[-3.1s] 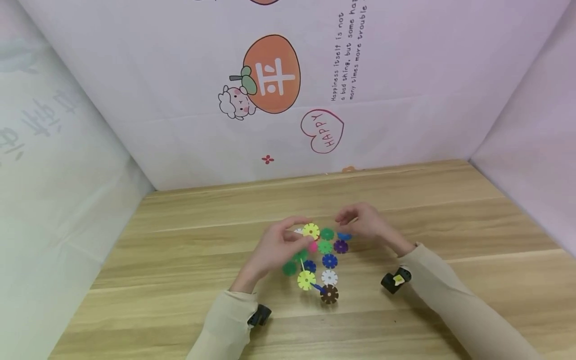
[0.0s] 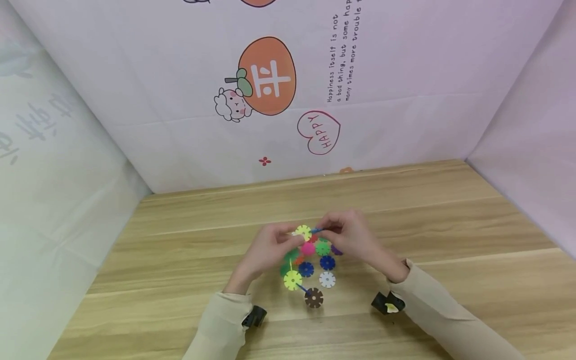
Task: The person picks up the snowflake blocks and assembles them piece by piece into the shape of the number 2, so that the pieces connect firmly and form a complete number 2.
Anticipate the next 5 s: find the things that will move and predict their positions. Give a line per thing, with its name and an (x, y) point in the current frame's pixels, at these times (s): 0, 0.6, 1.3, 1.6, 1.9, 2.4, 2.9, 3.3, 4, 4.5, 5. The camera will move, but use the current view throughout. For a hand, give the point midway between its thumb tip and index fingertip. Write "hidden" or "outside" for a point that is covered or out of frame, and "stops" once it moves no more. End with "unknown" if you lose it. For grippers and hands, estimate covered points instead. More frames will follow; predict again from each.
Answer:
yellow snowflake block: (302, 234) (305, 231) (304, 234) (299, 233) (298, 232) (299, 233) (299, 233) (298, 234) (295, 232) (298, 235) (293, 241)
light blue snowflake block: (316, 230) (318, 226) (316, 229) (312, 227) (311, 226) (311, 228) (312, 229) (311, 230) (308, 228) (308, 232) (305, 237)
purple snowflake block: (337, 250) (337, 250) (337, 250) (337, 250) (337, 250) (337, 247) (338, 247) (334, 237) (322, 225) (320, 228) (314, 232)
right hand: (322, 234) (322, 230) (322, 231) (331, 225) (334, 231) (342, 245) (344, 250) (339, 235) (328, 222) (326, 224) (321, 229)

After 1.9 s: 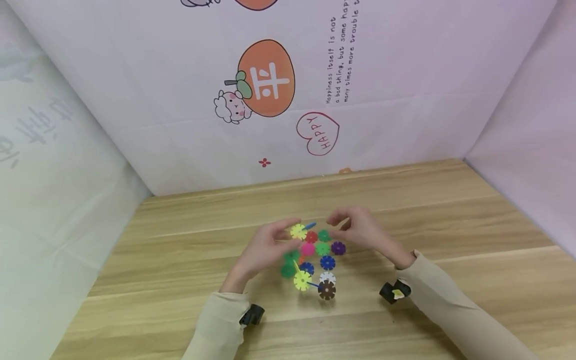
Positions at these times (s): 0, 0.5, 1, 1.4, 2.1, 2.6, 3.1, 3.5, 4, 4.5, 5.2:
multicolored snowflake block chain: (296, 264) (294, 264) (292, 264) (289, 264) (288, 263) (291, 264) (288, 269) (288, 270) (287, 272) (275, 273) (275, 274)
yellow snowflake block: (298, 232) (299, 233) (299, 233) (298, 234) (296, 232) (298, 235) (293, 241) (292, 241) (291, 243) (283, 247) (283, 249)
light blue snowflake block: (311, 226) (311, 228) (312, 229) (311, 230) (308, 228) (308, 232) (305, 237) (305, 238) hidden hidden hidden
purple snowflake block: (338, 248) (337, 247) (338, 247) (334, 237) (321, 225) (320, 228) (314, 232) (314, 234) (313, 237) (306, 241) (305, 241)
left hand: (309, 231) (307, 231) (307, 231) (305, 232) (304, 230) (311, 235) (313, 239) (314, 242) (316, 246) (308, 245) (306, 244)
right hand: (334, 231) (342, 245) (344, 250) (339, 235) (328, 222) (326, 224) (321, 229) (321, 232) (321, 236) (319, 235) (331, 257)

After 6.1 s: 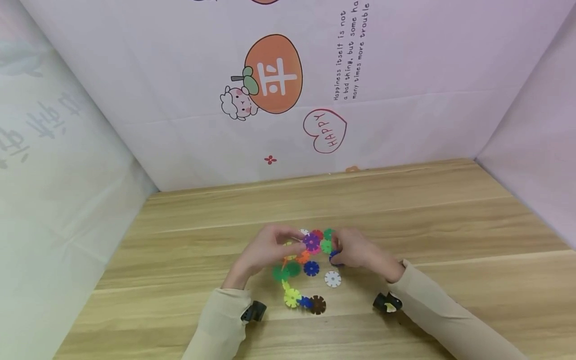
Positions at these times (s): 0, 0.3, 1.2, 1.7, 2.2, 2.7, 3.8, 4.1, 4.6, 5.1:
multicolored snowflake block chain: (281, 273) (281, 273) (282, 274) (282, 276) (289, 279) (290, 282) (283, 286) stops
yellow snowflake block: (289, 249) (289, 249) (289, 254) (289, 256) (292, 257) (290, 260) (284, 263) stops
dark blue snowflake block: (336, 258) (331, 243) (320, 232) (320, 235) (320, 231) (319, 235) hidden hidden hidden (313, 237)
white snowflake block: (333, 279) (333, 279) (333, 279) (333, 279) (333, 279) (333, 279) (330, 280) (332, 280) (332, 255) (326, 230)
right hand: (339, 257) (336, 241) (328, 234) (326, 238) (325, 234) (322, 235) (336, 276) (336, 282) (336, 250) (333, 225)

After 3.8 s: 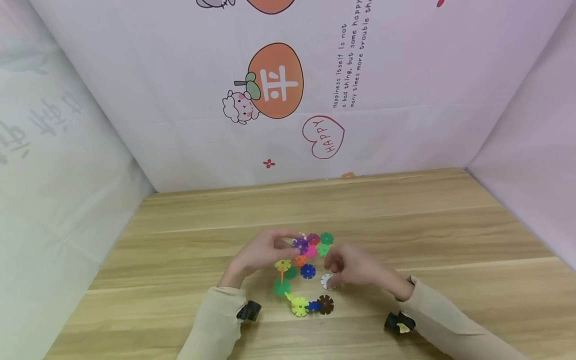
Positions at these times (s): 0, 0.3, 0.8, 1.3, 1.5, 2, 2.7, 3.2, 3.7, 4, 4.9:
white snowflake block: (328, 281) (329, 281) (329, 256) (324, 232) stops
right hand: (332, 277) (333, 283) (333, 252) (330, 228) (328, 230) (328, 231) (332, 219) (333, 229) (334, 233) (332, 235) (340, 229)

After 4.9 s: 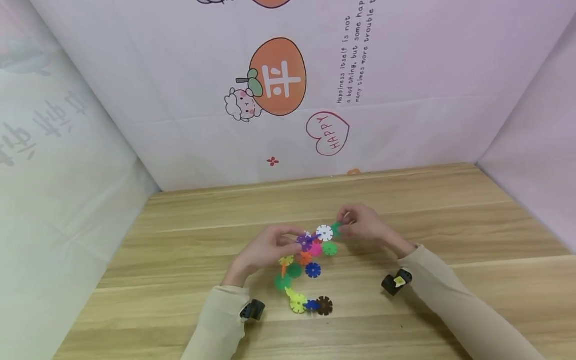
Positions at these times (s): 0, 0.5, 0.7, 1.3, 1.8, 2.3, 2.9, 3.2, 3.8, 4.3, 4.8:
multicolored snowflake block chain: (284, 283) (282, 281) (282, 281) (282, 282) (285, 282) (291, 292) stops
yellow snowflake block: (286, 260) (285, 259) (285, 258) (286, 259) (288, 261) (290, 271) (289, 275) (288, 275) (288, 278) stops
purple snowflake block: (305, 242) (303, 241) (303, 241) (304, 242) (305, 241) (306, 256) (302, 259) (302, 260) (300, 259) stops
white snowflake block: (324, 233) (322, 232) (322, 232) (323, 233) (322, 231) (321, 236) (318, 239) (318, 241) (314, 239) stops
dark green snowflake block: (337, 229) (337, 224) (335, 224) (335, 227) (334, 224) (331, 228) (328, 231) (328, 234) (324, 231) (320, 229) (320, 230)
left hand: (311, 242) (309, 240) (309, 241) (310, 242) (313, 243) (321, 247) (322, 246) (323, 246) (319, 241) stops
right hand: (345, 228) (344, 225) (344, 227) (342, 230) (341, 228) (338, 229) (335, 233) (333, 234) (332, 222) (333, 243) (333, 250)

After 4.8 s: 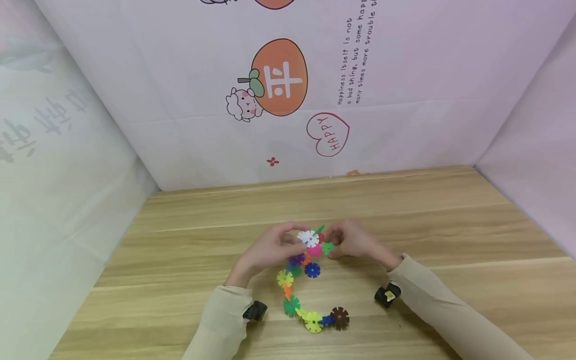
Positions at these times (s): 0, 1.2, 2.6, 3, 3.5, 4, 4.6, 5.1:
multicolored snowflake block chain: (288, 293) (288, 294) (289, 303) (289, 307) (289, 308) (290, 309) (297, 292) (287, 271)
yellow snowflake block: (285, 278) (285, 279) (285, 292) (285, 297) (286, 296) (288, 300) (297, 277) (287, 247)
light blue snowflake block: hidden hidden (290, 278) (290, 285) (291, 283) (295, 287) (303, 270) (297, 246)
purple snowflake block: (296, 259) (296, 259) (295, 267) (295, 272) (298, 271) (301, 276) (309, 260) (308, 239)
dark blue snowflake block: hidden hidden (302, 258) (302, 262) (304, 262) (309, 267) (317, 251) (318, 236)
white snowflake block: (311, 239) (308, 239) (309, 251) (310, 256) (313, 256) (318, 260) (325, 244) (328, 231)
dark green snowflake block: (320, 229) (317, 229) (318, 238) hidden hidden hidden (333, 235) (339, 227)
light green snowflake block: (328, 248) (329, 221) (323, 229) (321, 233) (326, 237) (334, 239) (344, 227) (352, 219)
left hand: (316, 239) (317, 239) (323, 243) (326, 243) (326, 240) (330, 248) (304, 280) (305, 253)
right hand: (332, 250) (336, 218) (328, 225) (326, 231) (324, 230) (327, 248) (336, 234) (344, 227)

